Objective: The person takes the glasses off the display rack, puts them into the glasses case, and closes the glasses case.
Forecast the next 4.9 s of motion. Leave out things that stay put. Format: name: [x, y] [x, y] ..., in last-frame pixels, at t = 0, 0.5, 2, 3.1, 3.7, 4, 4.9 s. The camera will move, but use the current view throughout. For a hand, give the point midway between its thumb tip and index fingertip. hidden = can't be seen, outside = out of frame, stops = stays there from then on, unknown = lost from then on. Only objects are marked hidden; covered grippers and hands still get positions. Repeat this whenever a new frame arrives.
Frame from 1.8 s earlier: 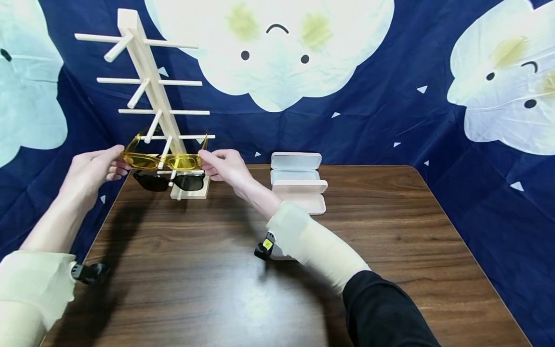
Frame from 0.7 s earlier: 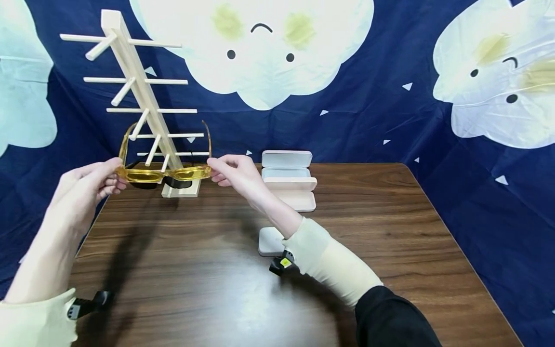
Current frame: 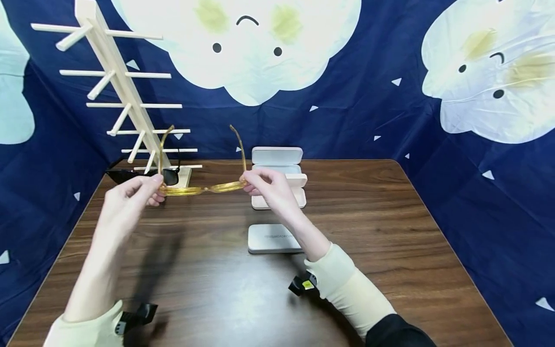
yellow sunglasses: [206, 189] [248, 204] [272, 211] [278, 208] stops
left hand: [154, 182] [203, 195] [229, 204] [238, 196] [242, 199] [242, 200] [247, 205]
right hand: [234, 176] [273, 195] [295, 202] [301, 197] [302, 197] [301, 196] [302, 190]

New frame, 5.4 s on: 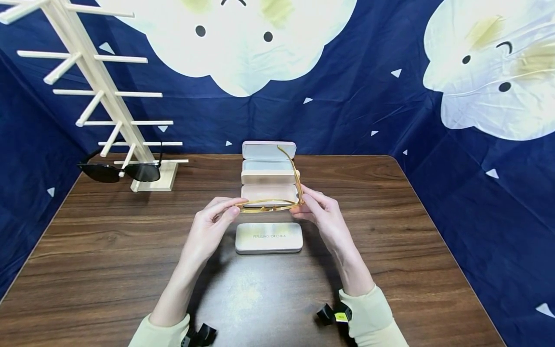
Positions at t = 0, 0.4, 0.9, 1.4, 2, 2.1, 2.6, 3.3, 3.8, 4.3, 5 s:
yellow sunglasses: [267, 208] [266, 208] [265, 209] [266, 210] [269, 213] [268, 213] [269, 208] [271, 206] [272, 194] stops
left hand: [235, 205] [232, 204] [229, 202] [227, 206] [230, 209] [230, 210] [233, 203] [236, 194] [237, 190] [236, 187] [238, 185]
right hand: [293, 191] [287, 193] [283, 200] [282, 206] [286, 211] [285, 210] [287, 207] [285, 196] [285, 187] stops

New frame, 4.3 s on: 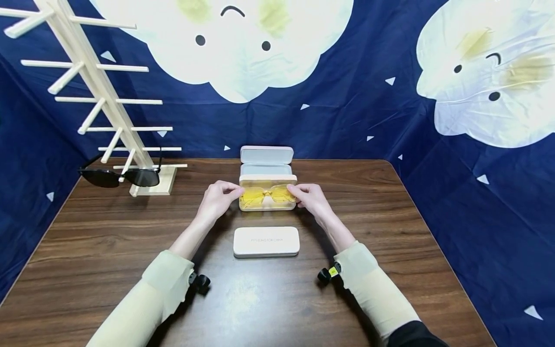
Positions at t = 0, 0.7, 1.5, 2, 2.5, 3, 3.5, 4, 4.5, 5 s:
right hand: [280, 191] [281, 192] [281, 194] [287, 191] [288, 179] [285, 181] [282, 183] [282, 185] [281, 186] [280, 190]

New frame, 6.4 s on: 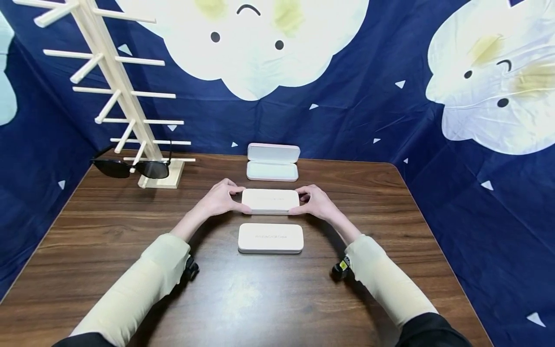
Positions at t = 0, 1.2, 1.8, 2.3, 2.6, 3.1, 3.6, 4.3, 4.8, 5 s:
black sunglasses: [133, 169] [133, 169] [133, 169] [133, 169] [133, 169] [133, 169] [135, 168] [133, 172] [138, 184] [147, 188]
left hand: [240, 199] [211, 195] [148, 199] [111, 191] [86, 173] [78, 155] [88, 152] [88, 156] [92, 170] [101, 176]
right hand: [284, 203] [273, 182] [222, 173] [189, 168] [178, 165] [163, 165] [156, 163] [155, 164] [164, 172] [173, 175]

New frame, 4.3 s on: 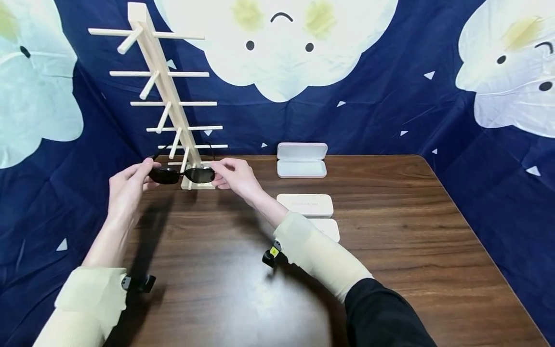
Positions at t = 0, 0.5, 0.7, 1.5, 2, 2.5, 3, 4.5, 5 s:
black sunglasses: [182, 174] [190, 185] [197, 188] [255, 189] [287, 191] [304, 190] stops
left hand: [146, 162] [152, 174] [160, 179] [221, 180] [250, 176] [267, 178] [272, 179] stops
right hand: [202, 166] [211, 173] [219, 176] [272, 178] [305, 182] [323, 182] [327, 182] stops

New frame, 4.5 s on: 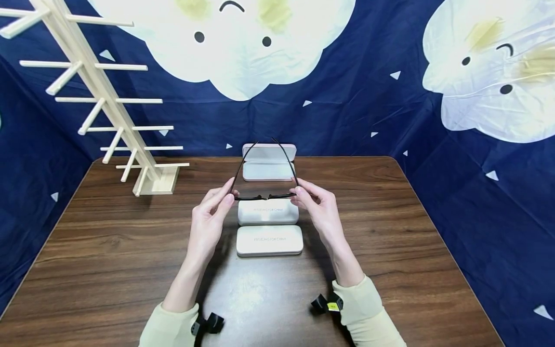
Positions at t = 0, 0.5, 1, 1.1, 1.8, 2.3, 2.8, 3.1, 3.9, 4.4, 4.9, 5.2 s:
right hand: [288, 184] [288, 184] [289, 183] [289, 183] [289, 180] [287, 182] [287, 182] [287, 183] [285, 186] [281, 191] [280, 194] [278, 196]

